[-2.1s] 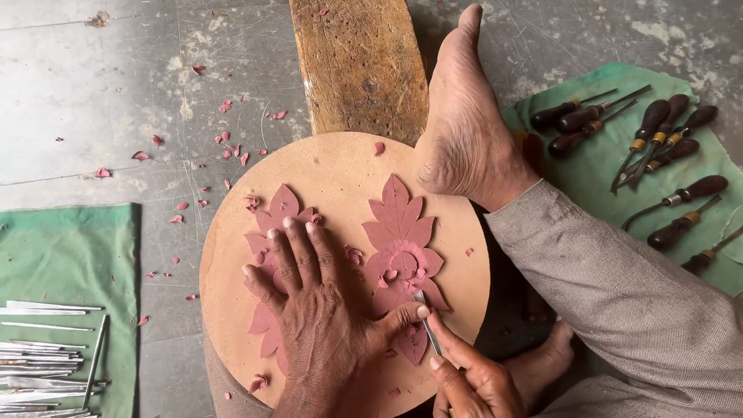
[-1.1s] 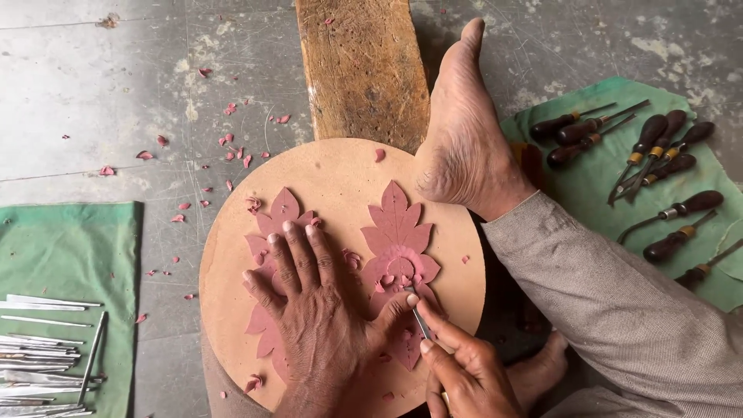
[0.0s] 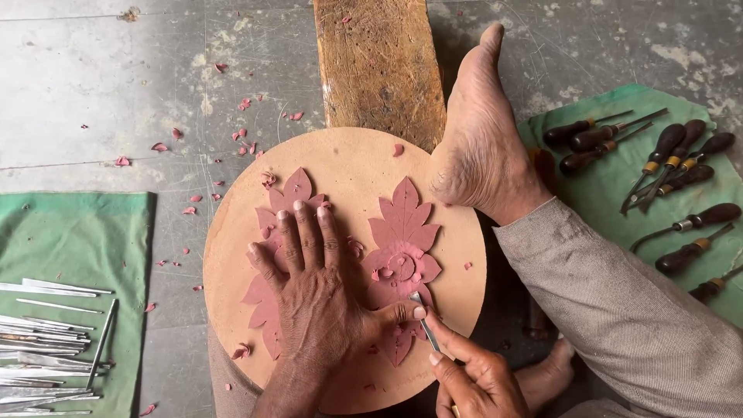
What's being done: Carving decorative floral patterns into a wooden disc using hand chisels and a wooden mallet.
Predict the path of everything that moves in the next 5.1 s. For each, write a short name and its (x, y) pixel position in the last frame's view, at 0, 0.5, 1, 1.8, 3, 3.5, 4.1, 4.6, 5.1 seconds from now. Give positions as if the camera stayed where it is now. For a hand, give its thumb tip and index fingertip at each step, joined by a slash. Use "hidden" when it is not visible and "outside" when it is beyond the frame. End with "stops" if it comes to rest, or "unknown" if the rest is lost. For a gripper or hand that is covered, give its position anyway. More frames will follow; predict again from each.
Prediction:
round wooden disc with pink floral carvings: (345, 271) (347, 270) (346, 269) (335, 259) (334, 256) (334, 257) (338, 258) (325, 249) (327, 247)
carving chisel with dark handle and brass collar: (438, 348) (430, 333) (439, 338) (430, 341) (430, 339) (423, 326) (434, 331) (461, 303) (432, 332)
left hand: (425, 315)/(317, 204) (415, 301)/(314, 206) (425, 305)/(316, 203) (414, 309)/(303, 217) (410, 301)/(303, 215) (404, 290)/(304, 215) (409, 295)/(305, 217) (391, 266)/(298, 202) (408, 294)/(294, 224)
right hand: (437, 366)/(424, 318) (421, 336)/(409, 289) (435, 348)/(418, 300) (431, 356)/(419, 307) (427, 355)/(411, 307) (421, 331)/(404, 291) (431, 341)/(412, 303) (457, 328)/(443, 277) (438, 353)/(418, 306)

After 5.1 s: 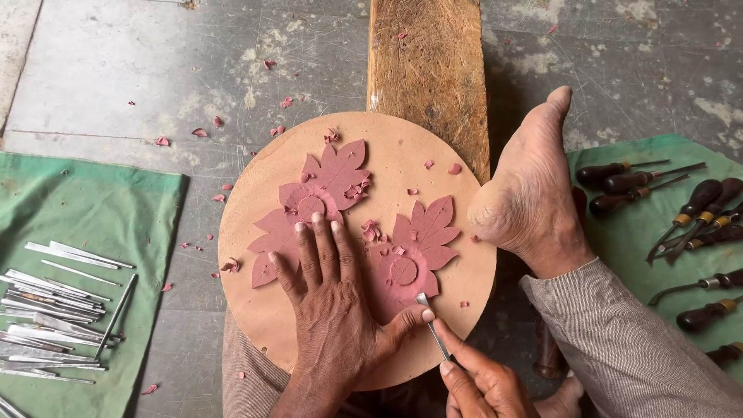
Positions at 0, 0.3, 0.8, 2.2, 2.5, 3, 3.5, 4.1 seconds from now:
carving chisel with dark handle and brass collar: (445, 352) (446, 351) (439, 345) (444, 333) (447, 341) (451, 322) (445, 333) (500, 283)
left hand: (431, 311)/(330, 224) (430, 309)/(328, 225) (422, 300)/(328, 225) (415, 290)/(324, 223) (425, 295)/(321, 220) (415, 285)/(322, 221) (422, 292)/(322, 223) (432, 306)/(322, 221)
right hand: (448, 374)/(433, 323) (447, 372)/(428, 324) (440, 359)/(421, 316) (435, 343)/(414, 301) (445, 355)/(424, 312) (441, 325)/(418, 288) (437, 339)/(421, 301) (489, 305)/(470, 247)

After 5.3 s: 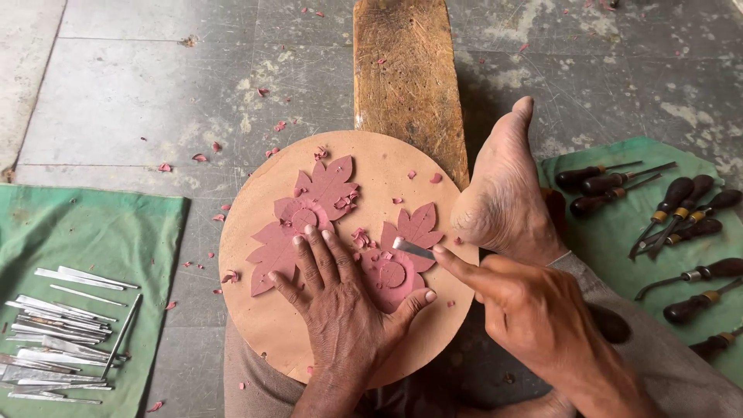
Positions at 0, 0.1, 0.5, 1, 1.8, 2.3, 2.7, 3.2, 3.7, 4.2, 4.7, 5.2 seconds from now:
round wooden disc with pink floral carvings: (349, 259) (352, 257) (355, 256) (354, 252) (385, 319) (393, 307) (396, 308) (394, 307) (397, 306) (395, 305) stops
carving chisel with dark handle and brass collar: (447, 261) (456, 278) (464, 287) (491, 354) (486, 386) (488, 376) (477, 361) (476, 365) (476, 370) (476, 360) (473, 349) (466, 356)
left hand: (431, 292)/(323, 231) (431, 293)/(323, 232) (429, 295)/(325, 229) (304, 142)/(274, 124) (462, 343)/(349, 241) (475, 332)/(363, 238) (466, 314)/(365, 239) (466, 316)/(366, 240) (469, 318)/(368, 238) (466, 311)/(370, 233) (463, 299)/(371, 230) (462, 307)/(372, 232)
right hand: (484, 286)/(440, 251) (487, 299)/(447, 265) (497, 308)/(459, 264) (492, 365)/(482, 369) (486, 403)/(475, 347) (491, 398)/(475, 349) (475, 377)/(460, 325) (476, 386)/(463, 334) (472, 387)/(463, 336) (466, 371)/(464, 321) (463, 354)/(462, 308) (458, 364)/(455, 320)

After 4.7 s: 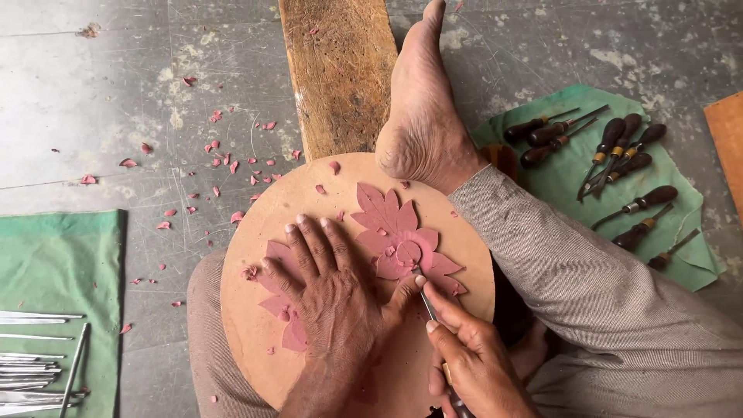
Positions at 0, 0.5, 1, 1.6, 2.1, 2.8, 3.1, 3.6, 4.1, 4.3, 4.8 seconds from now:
carving chisel with dark handle and brass collar: (435, 322) (430, 329) (424, 330) (419, 321) (438, 339) (477, 321) (454, 337) (446, 324) (525, 277) (586, 276) (556, 320)
left hand: (419, 276)/(319, 223) (419, 284)/(321, 225) (416, 284)/(323, 224) (413, 277)/(325, 226) (359, 272)/(312, 222) (266, 329)/(136, 292) (294, 303)/(181, 246) (412, 301)/(306, 232) (344, 292)/(258, 230) (228, 281)/(137, 249) (231, 235)/(170, 194)
right hand: (427, 328)/(421, 285) (423, 338)/(416, 298) (417, 337)/(414, 295) (410, 327)/(416, 285) (435, 319)/(446, 273) (470, 334)/(472, 281) (449, 346)/(445, 296) (437, 334)/(428, 292) (523, 294)/(532, 240) (571, 293)/(584, 245) (535, 335)/(557, 276)

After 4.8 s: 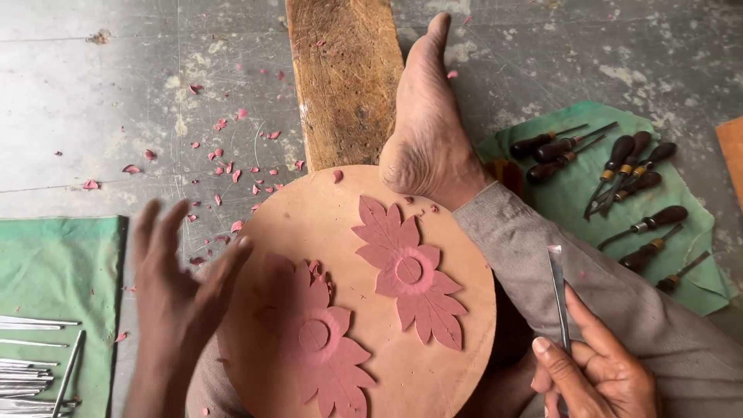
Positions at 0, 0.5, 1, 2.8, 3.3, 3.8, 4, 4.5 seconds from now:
round wooden disc with pink floral carvings: (355, 302) (363, 268) (375, 207) (364, 306) (382, 294) (402, 280) stops
carving chisel with dark handle and brass collar: (565, 337) (629, 392) (653, 352) (594, 323) (688, 210) hidden hidden hidden
left hand: (245, 244)/(188, 204) (305, 169)/(309, 171) (231, 192)/(212, 194) (254, 259)/(241, 256) unknown
right hand: (545, 352)/(566, 293) (584, 399)/(625, 339) (598, 363)/(638, 320) (592, 348)/(587, 300) (671, 219)/(654, 194) (489, 178)/(496, 181) (365, 189)/(371, 191) (286, 202)/(288, 207)

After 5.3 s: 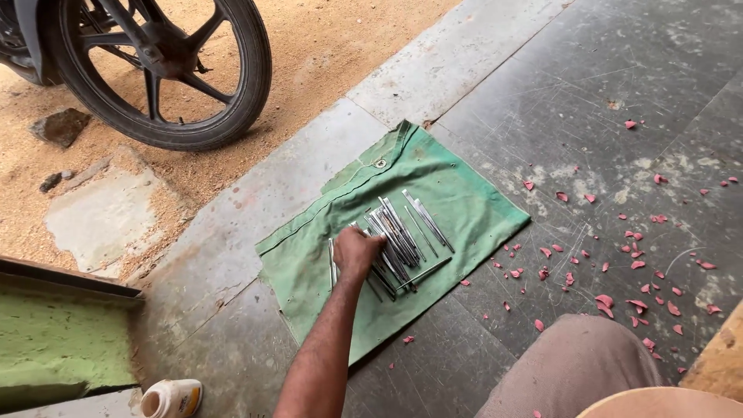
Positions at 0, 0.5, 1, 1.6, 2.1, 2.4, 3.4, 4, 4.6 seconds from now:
thin all-metal chisel: hidden hidden (471, 211) (712, 380) (717, 384) (724, 388) (725, 396) (723, 398) (728, 402)
left hand: (378, 237)/(364, 240) (333, 204)/(328, 204) (469, 245)/(472, 229) (717, 406)/(710, 395) (721, 410)/(714, 395) (728, 412)/(720, 398) outside/(720, 412) outside outside
right hand: (569, 218)/(552, 217) outside outside outside outside outside outside outside outside

